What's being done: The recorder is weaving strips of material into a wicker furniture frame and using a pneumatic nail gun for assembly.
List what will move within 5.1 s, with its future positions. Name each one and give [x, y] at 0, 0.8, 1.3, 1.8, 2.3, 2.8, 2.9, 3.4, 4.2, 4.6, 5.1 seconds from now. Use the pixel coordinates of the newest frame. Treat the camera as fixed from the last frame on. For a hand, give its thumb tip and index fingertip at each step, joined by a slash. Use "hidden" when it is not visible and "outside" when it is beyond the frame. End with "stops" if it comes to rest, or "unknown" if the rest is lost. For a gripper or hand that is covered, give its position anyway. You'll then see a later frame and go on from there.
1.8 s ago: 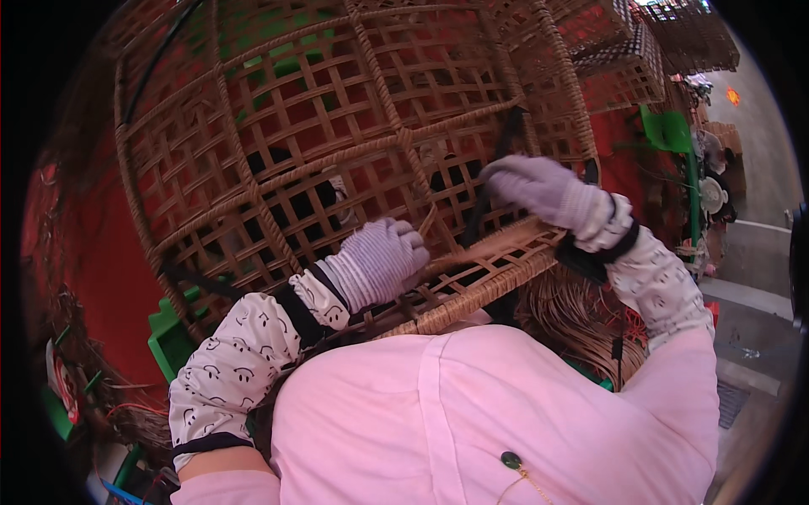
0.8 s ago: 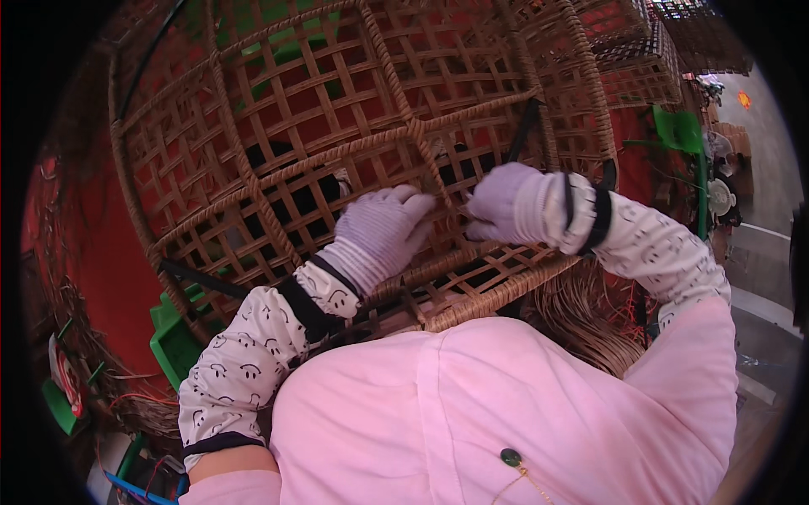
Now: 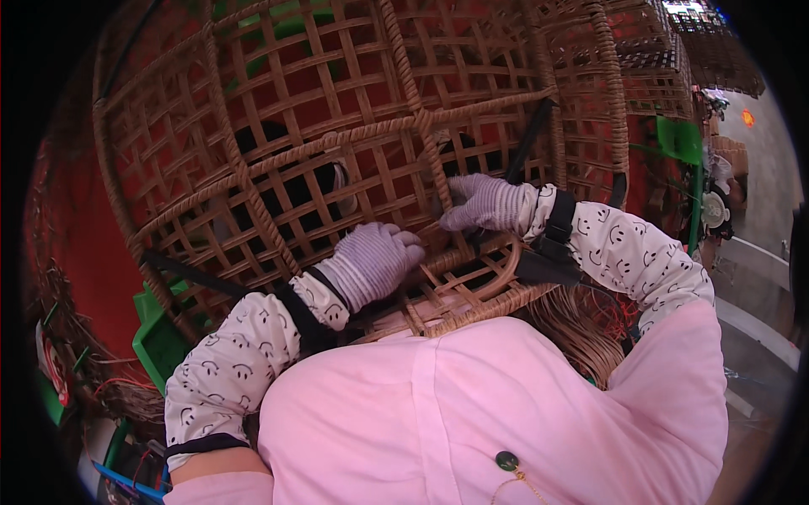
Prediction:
brown wicker strip: [503, 273] [507, 305] [493, 265] [504, 269] [473, 292] [470, 263] [465, 262] [436, 260] [441, 296] [447, 267] [446, 298]
left hand: [413, 270]/[416, 258] [478, 276]/[486, 254] [420, 284]/[424, 271] [424, 272]/[429, 259] [451, 289]/[455, 270] [431, 287]/[431, 273] [426, 282]/[429, 267] [435, 196]/[453, 183] [441, 255]/[429, 246] [439, 256]/[429, 247] [420, 253]/[407, 243]
right hand: [443, 226]/[439, 209] [524, 352]/[545, 331] [452, 233]/[452, 218] [472, 249]/[476, 232] [491, 308]/[506, 299] [456, 241]/[466, 227] [454, 244]/[468, 234] [446, 233]/[456, 226] [454, 233]/[464, 220] [463, 242]/[474, 228] [454, 245]/[451, 237]

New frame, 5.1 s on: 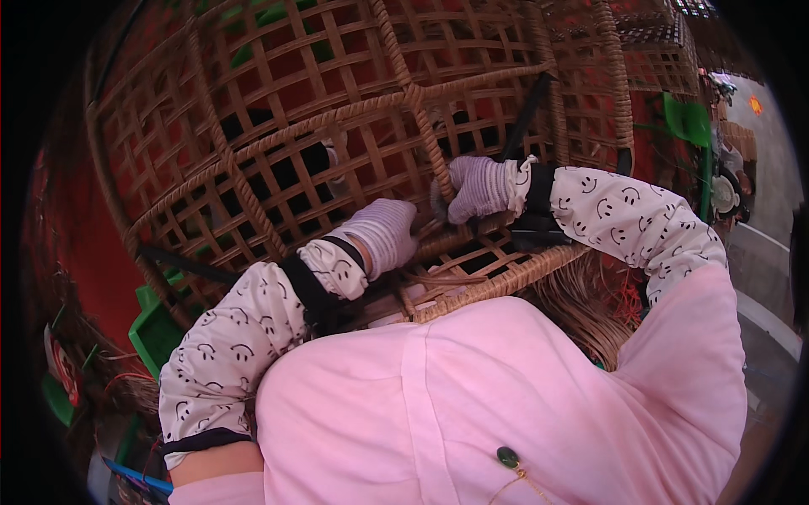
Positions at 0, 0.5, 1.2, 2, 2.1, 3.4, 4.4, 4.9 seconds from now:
woven wicker furniture frame: [354, 120] [367, 113] [361, 116] [376, 86] [372, 64] [368, 160] [379, 172] [398, 212]
brown wicker strip: [442, 278] [436, 175] [441, 192] [444, 252] [438, 233] hidden hidden [427, 278]
left hand: [414, 232]/[401, 223] [413, 180]/[412, 170] [439, 256]/[435, 253] [417, 284]/[405, 268] [414, 282]/[403, 265] [368, 282]/[353, 256] [399, 305]/[405, 277] [397, 309]/[381, 290]
right hand: [449, 223]/[447, 216] [470, 227]/[475, 211] [458, 210]/[458, 201] [435, 248]/[439, 234] [433, 242]/[440, 229] [385, 278]/[397, 272] [404, 322]/[412, 304] [420, 320]/[404, 296]

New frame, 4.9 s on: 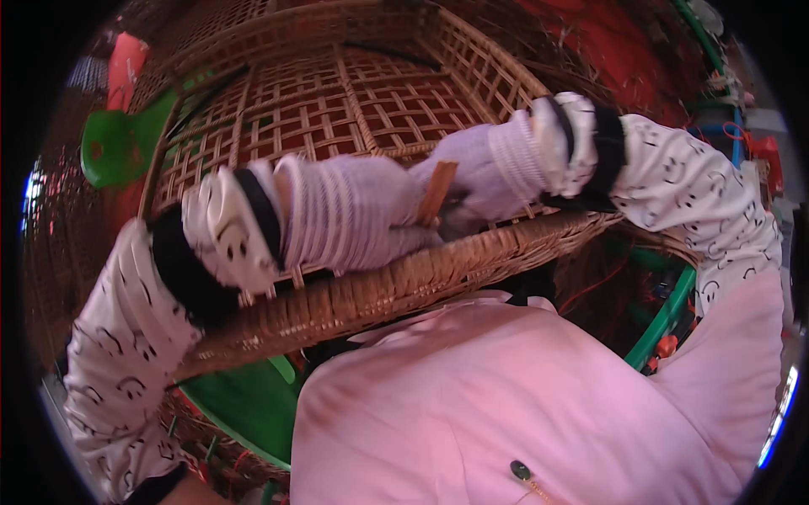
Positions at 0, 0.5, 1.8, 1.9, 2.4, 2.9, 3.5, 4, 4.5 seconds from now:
woven wicker furniture frame: [354, 139] [166, 362] [367, 129] [344, 119] [279, 132] [264, 120] [343, 89] [356, 85] [346, 74]
brown wicker strip: [436, 193] hidden hidden hidden hidden [324, 46] hidden hidden hidden
right hand: [467, 251]/[438, 242] [384, 275]/[362, 265] [391, 30]/[368, 40] [382, 40]/[360, 48] [306, 74]/[277, 75] [287, 109]/[266, 102] [398, 88]/[385, 96] [421, 69]/[411, 82] [378, 72]/[371, 85]

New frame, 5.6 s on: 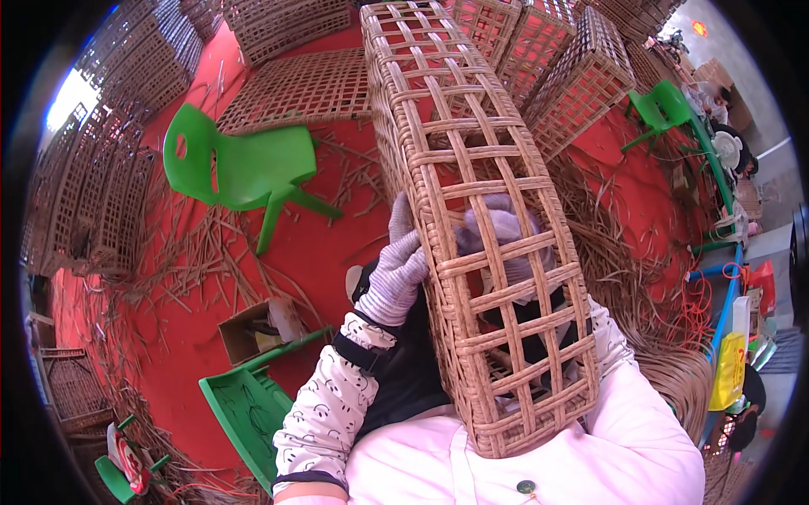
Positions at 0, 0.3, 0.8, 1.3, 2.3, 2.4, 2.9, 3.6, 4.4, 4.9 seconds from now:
woven wicker furniture frame: [474, 221] [478, 221] [480, 244] [486, 225] [497, 170] [498, 180] [557, 224] [552, 287] [455, 330] [526, 262]
brown wicker strip: hidden [461, 215] hidden hidden hidden hidden hidden [571, 397] [465, 488] [543, 347]
left hand: [415, 253]/[422, 224] [429, 251]/[446, 222] [483, 232]/[487, 211] [498, 233]/[497, 211] [543, 199]/[534, 184] [550, 230]/[548, 210] [567, 280]/[582, 263] [545, 423]/[545, 407] [479, 465]/[498, 449] [533, 369]/[533, 354]
right hand: [478, 214]/[463, 224] [501, 209]/[490, 214] [487, 213]/[489, 173] [481, 155]/[500, 101] [581, 101]/[582, 139] [645, 197]/[613, 232] [609, 335]/[596, 324] [581, 378]/[602, 357] [656, 339]/[647, 300] [682, 313]/[691, 296]

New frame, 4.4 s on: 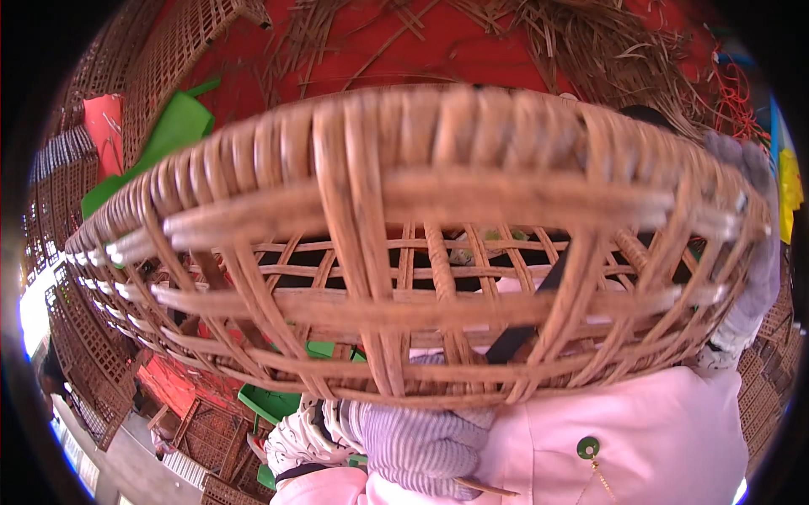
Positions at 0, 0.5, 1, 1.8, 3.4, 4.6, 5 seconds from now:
woven wicker furniture frame: [411, 246] [431, 97] [415, 46] [315, 84] [305, 56] [336, 62] [292, 91]
brown wicker strip: [483, 487] [575, 261] [317, 208] [528, 261] [598, 298] [593, 318] [548, 257]
orange pneumatic nail gun: [752, 329] [752, 329] [752, 329] [773, 282] hidden hidden [783, 319]
left hand: [507, 441]/[531, 415] [563, 306]/[557, 276] [353, 194]/[373, 183] [524, 294]/[503, 271] [585, 312]/[545, 290] [586, 328]/[551, 300] [549, 272]/[524, 258]

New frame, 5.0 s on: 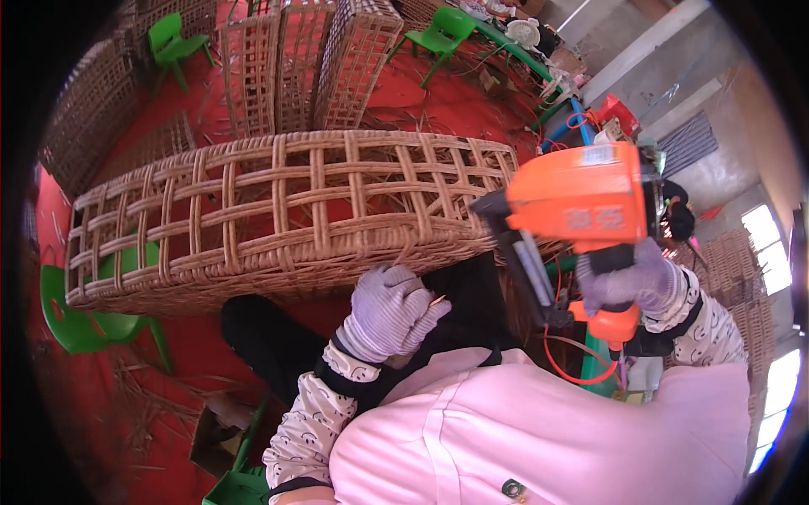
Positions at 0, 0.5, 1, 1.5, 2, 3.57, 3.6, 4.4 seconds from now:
woven wicker furniture frame: [291, 221] [403, 184] [438, 197] [456, 206] [446, 206] [374, 191] [373, 192] [367, 188]
brown wicker strip: [436, 300] [385, 286] hidden hidden hidden [381, 143] [383, 143] [379, 131]
orange pneumatic nail gun: [575, 221] [614, 261] [623, 275] stops
pink-handled snips: hidden hidden hidden [614, 342] [614, 342] [478, 200] [471, 202] [445, 202]
left hand: [441, 310]/[423, 306] [367, 255]/[382, 201] [374, 214]/[358, 196] [397, 208]/[373, 191] [385, 203]/[368, 191] [402, 178]/[394, 179] [404, 177]/[396, 178] [398, 156]/[396, 157]
right hand: [597, 293]/[588, 276] [601, 282]/[615, 278] [613, 326]/[619, 342] [604, 355]/[611, 351] [636, 354]/[634, 356] [499, 220]/[495, 171] [489, 221]/[483, 171] [466, 225]/[461, 181]

